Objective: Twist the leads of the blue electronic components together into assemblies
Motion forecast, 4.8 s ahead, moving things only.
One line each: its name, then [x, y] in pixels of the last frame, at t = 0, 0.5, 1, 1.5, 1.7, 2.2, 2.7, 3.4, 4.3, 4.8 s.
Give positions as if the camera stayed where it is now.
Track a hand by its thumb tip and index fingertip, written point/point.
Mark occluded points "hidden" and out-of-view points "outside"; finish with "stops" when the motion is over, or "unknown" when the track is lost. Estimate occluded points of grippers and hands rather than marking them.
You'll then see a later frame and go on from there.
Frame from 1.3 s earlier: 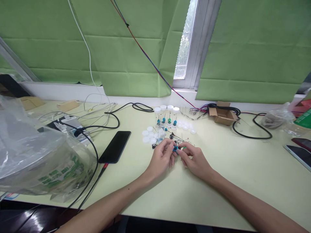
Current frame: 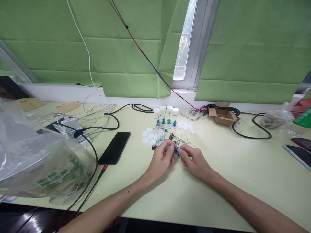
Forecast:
right hand: [179, 150]/[181, 159] [177, 153]/[176, 149] [178, 150]/[177, 155] [177, 152]/[176, 149] [178, 152]/[176, 151] [179, 149]/[182, 160] [177, 153]/[176, 150] [179, 150]/[182, 160] [179, 151]/[178, 153] [179, 150]/[178, 154]

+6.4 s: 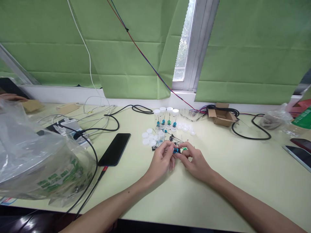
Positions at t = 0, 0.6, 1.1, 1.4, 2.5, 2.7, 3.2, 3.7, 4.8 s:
blue component with metal lead: [176, 151] [177, 152] [176, 151] [176, 151] [175, 151] [176, 151] [177, 151] [177, 151] [182, 160]
left hand: [175, 145]/[176, 150] [178, 146]/[177, 151] [176, 145]/[176, 150] [176, 146]/[176, 151] [175, 145]/[176, 149] [176, 145]/[176, 150] [177, 147]/[176, 151] [178, 147]/[177, 150] [182, 154]/[183, 159]
right hand: [178, 154]/[178, 151] [180, 151]/[184, 162] [177, 155]/[177, 152] [178, 153]/[177, 155] [178, 154]/[176, 151] [178, 154]/[177, 152] [178, 154]/[178, 153] [178, 154]/[178, 155] [187, 145]/[182, 150]

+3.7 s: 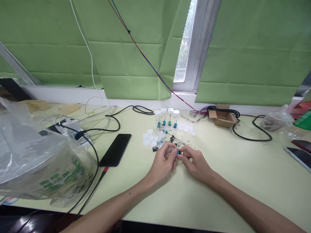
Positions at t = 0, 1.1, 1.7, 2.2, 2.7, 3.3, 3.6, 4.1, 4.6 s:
blue component with metal lead: [178, 152] [183, 161] [183, 162] [183, 162] [182, 155] [183, 150] [183, 150] [184, 151] [187, 147]
clear plastic vial: [162, 137] [162, 137] [162, 137] [162, 137] [162, 137] [162, 137] [161, 138] [162, 141] [170, 150]
left hand: [179, 148]/[178, 151] [183, 155]/[184, 160] [188, 171]/[187, 181] [189, 171]/[189, 180] [185, 168]/[184, 176] [167, 139]/[159, 130] [167, 140]/[163, 136] [168, 141]/[166, 138] [175, 151]/[175, 144]
right hand: [179, 155]/[179, 156] [188, 146]/[183, 151] [182, 152]/[179, 157] [184, 150]/[185, 157] [187, 146]/[187, 152] [188, 145]/[188, 148] [188, 146]/[188, 148] [189, 144]/[189, 148] [198, 134]/[199, 142]

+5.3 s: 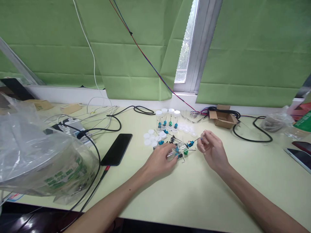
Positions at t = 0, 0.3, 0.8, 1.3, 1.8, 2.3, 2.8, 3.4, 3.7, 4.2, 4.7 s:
blue component with metal lead: [191, 144] [188, 145] [185, 147] [183, 148] [180, 149] [179, 150] [178, 149] [177, 151] [177, 152] [176, 152] [176, 155]
right hand: [204, 131]/[206, 138] [201, 132]/[202, 139] [197, 135]/[198, 138] [193, 137]/[196, 143] [191, 140]/[194, 146] [190, 141]/[194, 147] [193, 138]/[194, 144] [191, 139]/[195, 149] [190, 139]/[194, 149] [190, 141]/[185, 143] [192, 146]/[184, 149]

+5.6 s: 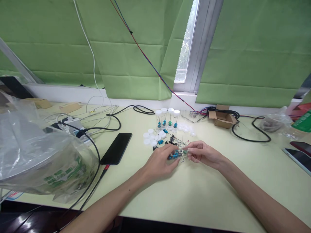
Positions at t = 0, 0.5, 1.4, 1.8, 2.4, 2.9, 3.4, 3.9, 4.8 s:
clear plastic vial: [177, 154] [176, 154] [177, 155] [177, 155] [177, 156] [177, 156] [177, 156] [175, 153] [172, 150]
right hand: [189, 150]/[184, 151] [188, 150]/[185, 151] [189, 152]/[184, 151] [187, 152]/[185, 153] [187, 152]/[187, 155] [186, 154]/[188, 157] [186, 154]/[189, 158] [187, 146]/[186, 153] [181, 143]/[179, 142]

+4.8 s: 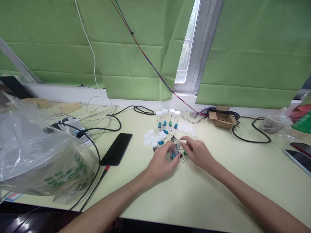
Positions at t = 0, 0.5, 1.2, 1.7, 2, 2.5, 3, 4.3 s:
blue component with metal lead: [173, 156] [173, 156] [172, 157] [172, 156] [172, 156] [172, 157] [172, 156] [167, 153]
left hand: [178, 154]/[177, 152] [178, 154]/[175, 152] [178, 154]/[175, 153] [178, 154]/[175, 153] [178, 154]/[175, 153] [178, 154]/[176, 152] [178, 154]/[175, 152] [172, 150]/[171, 151]
right hand: [182, 144]/[179, 143] [172, 133]/[170, 132] [173, 132]/[171, 132] [174, 133]/[170, 133] [174, 133]/[170, 132] [172, 131]/[172, 130] [186, 137]/[186, 140] [190, 138]/[190, 130]

